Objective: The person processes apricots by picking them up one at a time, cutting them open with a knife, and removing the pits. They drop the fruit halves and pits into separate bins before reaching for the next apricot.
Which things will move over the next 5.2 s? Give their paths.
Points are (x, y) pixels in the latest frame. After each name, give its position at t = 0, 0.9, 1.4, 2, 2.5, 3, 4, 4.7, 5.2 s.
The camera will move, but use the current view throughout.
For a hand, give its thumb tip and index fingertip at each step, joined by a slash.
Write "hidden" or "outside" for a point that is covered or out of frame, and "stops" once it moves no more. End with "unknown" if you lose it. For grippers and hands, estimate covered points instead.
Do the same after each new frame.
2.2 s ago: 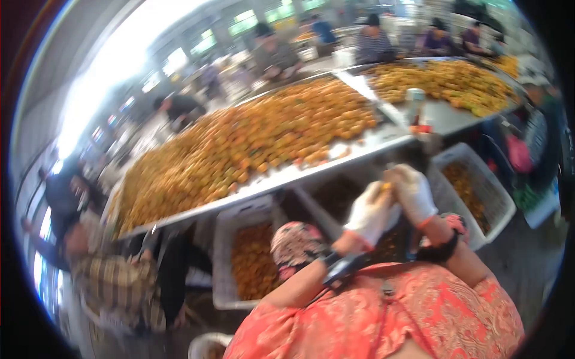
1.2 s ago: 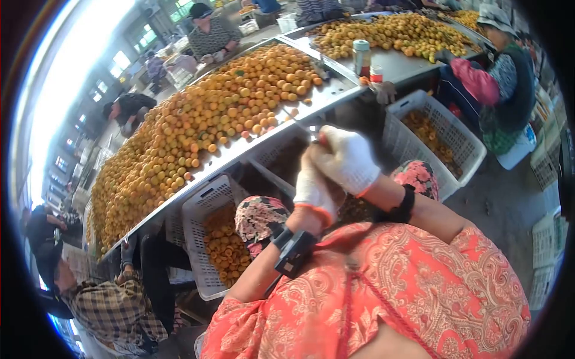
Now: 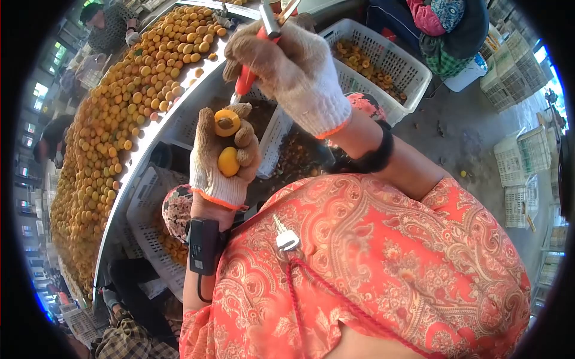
red-handled pitting knife: (261, 43) (286, 61) (290, 59) (289, 74) (291, 82) (278, 108) (279, 123) (274, 126) (274, 116)
apricot half, hollow side showing: (226, 122) (241, 132) (240, 129) (242, 126) (253, 131) (240, 131) (243, 127) (247, 124) (248, 116)
yellow apricot half: (229, 162) (238, 169) (238, 165) (243, 163) (252, 167) (241, 166) (237, 171) (244, 171) (247, 167)
left hand: (204, 111)/(246, 111) (228, 113)/(245, 129) (227, 110)/(248, 130) (225, 108)/(259, 118) (234, 102)/(262, 123) (215, 106)/(248, 124) (223, 112)/(247, 125) (235, 111)/(254, 121) (228, 109)/(250, 117)
right hand: (234, 47)/(238, 65) (236, 74)/(247, 104) (249, 67)/(249, 93) (262, 60)/(266, 87) (276, 57)/(275, 76) (253, 119)/(244, 97) (251, 137)/(240, 114) (249, 136)/(248, 121) (247, 132)/(251, 114)

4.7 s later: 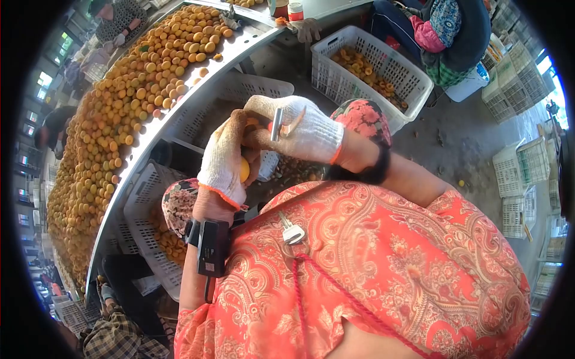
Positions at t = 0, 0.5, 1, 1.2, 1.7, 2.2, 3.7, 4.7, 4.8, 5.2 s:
red-handled pitting knife: (275, 127) (276, 116) (295, 91) (294, 86) (270, 108) (261, 124) (279, 119) stops
apricot half, hollow side showing: (249, 123) (251, 116) (249, 115) (251, 116) (246, 108) hidden (255, 113) (248, 124) stops
left hand: (238, 109)/(256, 121) (232, 108)/(252, 117) (230, 103)/(254, 106) (231, 110)/(253, 117) (237, 109)/(248, 109) (241, 114)/(255, 116) (242, 109)/(254, 110) (232, 107)/(247, 124) (231, 108)/(246, 125) (227, 109)/(239, 120)
right hand: (250, 135)/(250, 120) (249, 131)/(253, 114) (248, 110)/(246, 110) (253, 109)/(251, 112) (254, 118)/(254, 101) (250, 128)/(250, 111) (253, 130)/(264, 114) (254, 141)/(263, 131) (254, 141)/(263, 132) (252, 147)/(257, 134)

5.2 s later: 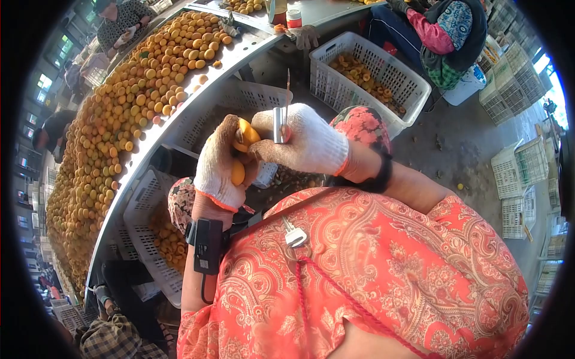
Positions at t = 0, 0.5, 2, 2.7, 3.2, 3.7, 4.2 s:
red-handled pitting knife: (283, 128) (273, 126) (266, 126) (263, 126) (265, 104) (260, 97) (227, 112)
apricot half, hollow side showing: (246, 136) (247, 128) (248, 128) (246, 127) (245, 132) (243, 126) (206, 128)
yellow apricot half: (237, 172) (240, 167) (243, 164) (241, 164) (241, 162) (240, 159) hidden
left hand: (228, 117)/(240, 128) (228, 114)/(240, 123) (235, 115)/(245, 126) (229, 114)/(243, 126) (230, 111)/(244, 122) (225, 115)/(239, 121) (198, 126)/(209, 123)
right hand: (253, 155)/(258, 142) (248, 149)/(260, 136) (250, 143)/(258, 135) (246, 145)/(258, 137) (242, 124)/(253, 126) (238, 104)/(237, 119) (214, 125)/(211, 121)

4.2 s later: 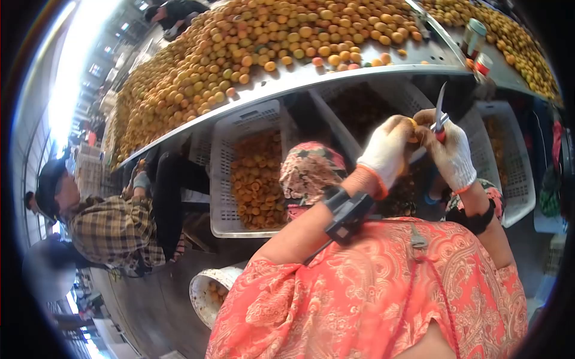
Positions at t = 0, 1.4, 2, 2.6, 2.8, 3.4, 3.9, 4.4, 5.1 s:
red-handled pitting knife: (439, 128) (396, 135) (410, 123) (418, 117) (420, 121) (421, 125) stops
whole orange apricot: hidden hidden hidden (398, 86) (400, 93) (403, 92) (396, 93) (396, 95) (416, 97)
left hand: (410, 119)/(417, 123) (318, 57)/(323, 57) (361, 60)/(356, 58) (403, 95)/(397, 72) (408, 105)/(401, 80) (409, 104)/(402, 81) (404, 105)/(394, 77) (402, 106)/(393, 80) (419, 102)/(413, 83)
right hand: (420, 129)/(417, 122) (399, 143)/(402, 144) (413, 134)/(414, 133) (420, 131)/(421, 126) (418, 134)/(419, 132) (418, 140)/(424, 139) (417, 140)/(421, 139) stops

